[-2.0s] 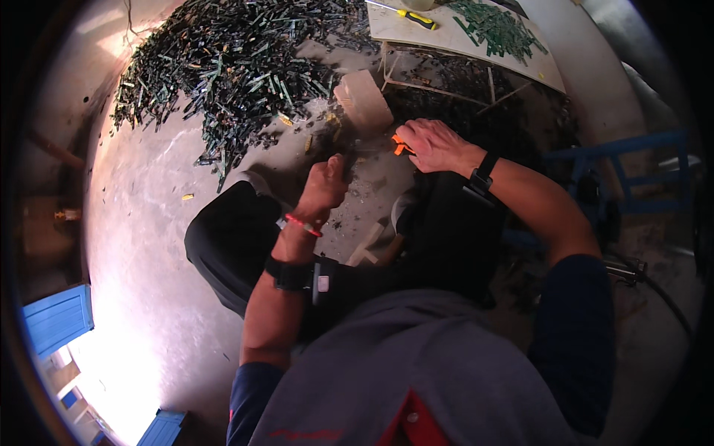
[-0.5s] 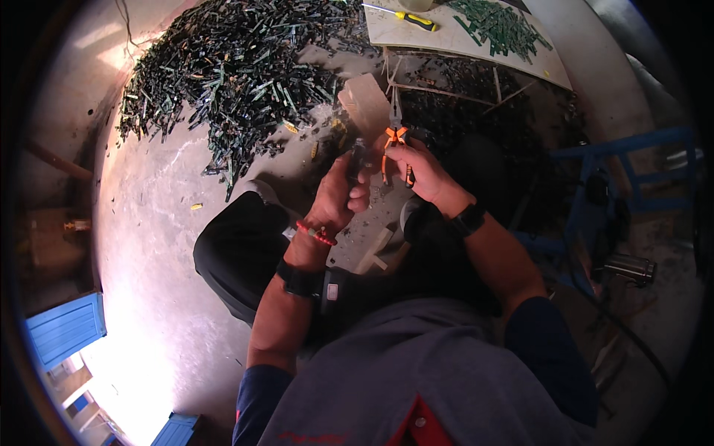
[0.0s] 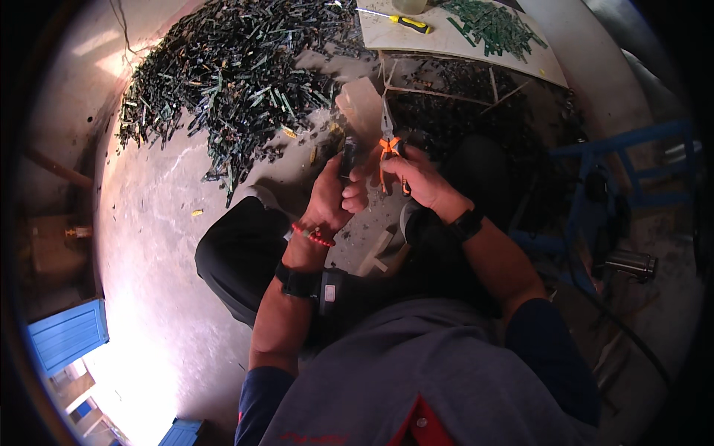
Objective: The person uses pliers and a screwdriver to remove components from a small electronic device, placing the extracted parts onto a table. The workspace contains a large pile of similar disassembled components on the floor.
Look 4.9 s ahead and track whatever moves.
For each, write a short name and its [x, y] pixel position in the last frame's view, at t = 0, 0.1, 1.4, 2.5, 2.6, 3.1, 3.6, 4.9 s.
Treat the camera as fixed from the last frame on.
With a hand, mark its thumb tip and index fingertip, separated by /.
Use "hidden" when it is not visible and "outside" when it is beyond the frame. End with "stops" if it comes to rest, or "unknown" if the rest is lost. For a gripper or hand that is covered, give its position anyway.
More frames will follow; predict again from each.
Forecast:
orange-handled pliers: [389, 146] [388, 148] [446, 45] [450, 40] stops
narrow green and black circuit board module: [347, 158] [346, 158] [348, 159] [364, 128] [362, 128] [349, 95] [335, 77] [347, 87]
left hand: [337, 154]/[351, 175] [337, 154]/[350, 175] [336, 153]/[353, 175] [352, 130]/[372, 153] [350, 129]/[371, 150] [337, 91]/[357, 110] [319, 71]/[349, 86] [322, 95]/[335, 126]
right hand: [386, 162]/[376, 159] [386, 164]/[376, 161] [450, 43]/[465, 40] [401, 75]/[406, 81] [384, 97]/[387, 104] [349, 88]/[345, 91] [341, 114]/[340, 71] [368, 69]/[353, 76]

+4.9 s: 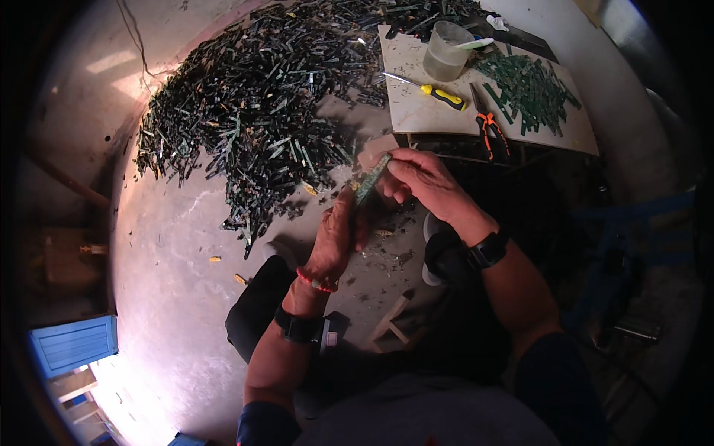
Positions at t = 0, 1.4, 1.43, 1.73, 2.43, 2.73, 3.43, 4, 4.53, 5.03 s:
yellow and black screwdriver: [432, 91] [432, 91] [432, 91] [432, 91] [432, 91] [432, 91] [432, 91] [430, 89] [422, 110] [466, 136]
right hand: [394, 164]/[377, 168] [397, 156]/[390, 148] [402, 150]/[398, 141] [483, 82]/[502, 74] [504, 38]/[497, 48] [468, 99]/[470, 96] [402, 143]/[403, 140] [444, 102]/[453, 84] [441, 111]/[440, 105] [480, 121]/[482, 122]

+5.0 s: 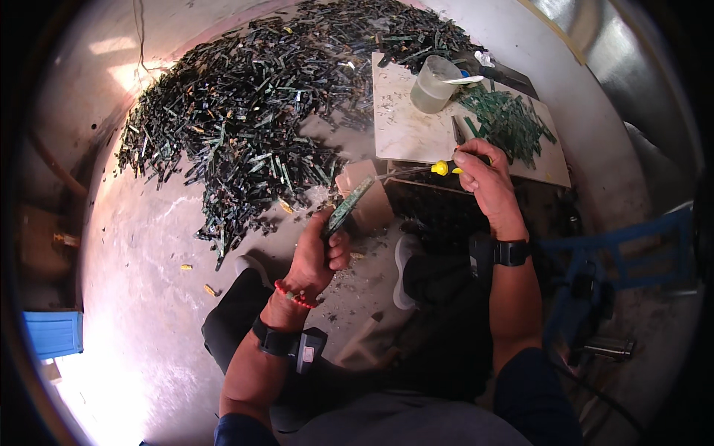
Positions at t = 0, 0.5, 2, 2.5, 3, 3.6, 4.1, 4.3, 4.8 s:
yellow and black screwdriver: [444, 168] [449, 169] [419, 204] [381, 218] [343, 258] [343, 248] [338, 254] [333, 251] [327, 252]
narrow green and black circuit board module: [348, 205] [355, 209] [347, 231] [305, 224] [278, 237] [278, 224] [272, 221] [270, 221] [265, 226]
left hand: [326, 209]/[327, 241] [329, 208]/[329, 245] [318, 222]/[324, 250] [260, 190]/[280, 213] [253, 187]/[265, 203] [243, 190]/[251, 200] [235, 190]/[247, 201] [232, 189]/[242, 200] [228, 189]/[238, 202]
right hand: [458, 156]/[459, 157] [462, 154]/[464, 158] [427, 200]/[430, 200] [395, 202]/[398, 216] [358, 252]/[359, 257] [357, 245]/[353, 238] [342, 261]/[336, 245] [343, 249]/[331, 255] [332, 258]/[322, 250]

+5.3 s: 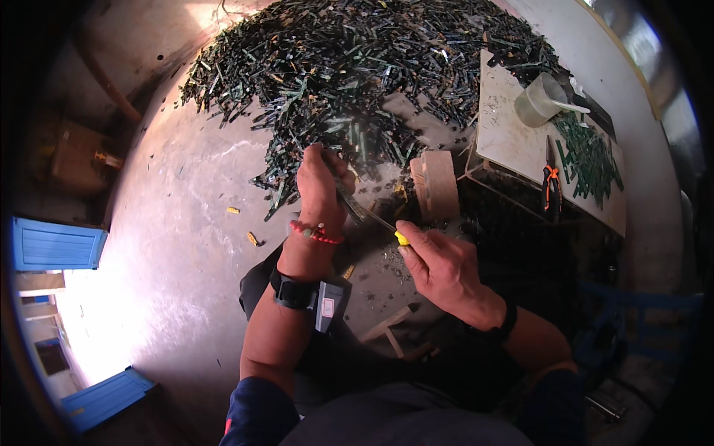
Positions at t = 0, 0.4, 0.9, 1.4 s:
right hand: [407, 248]/[407, 226] [413, 230]/[394, 231] [402, 235]/[389, 227] [393, 240]/[393, 218]

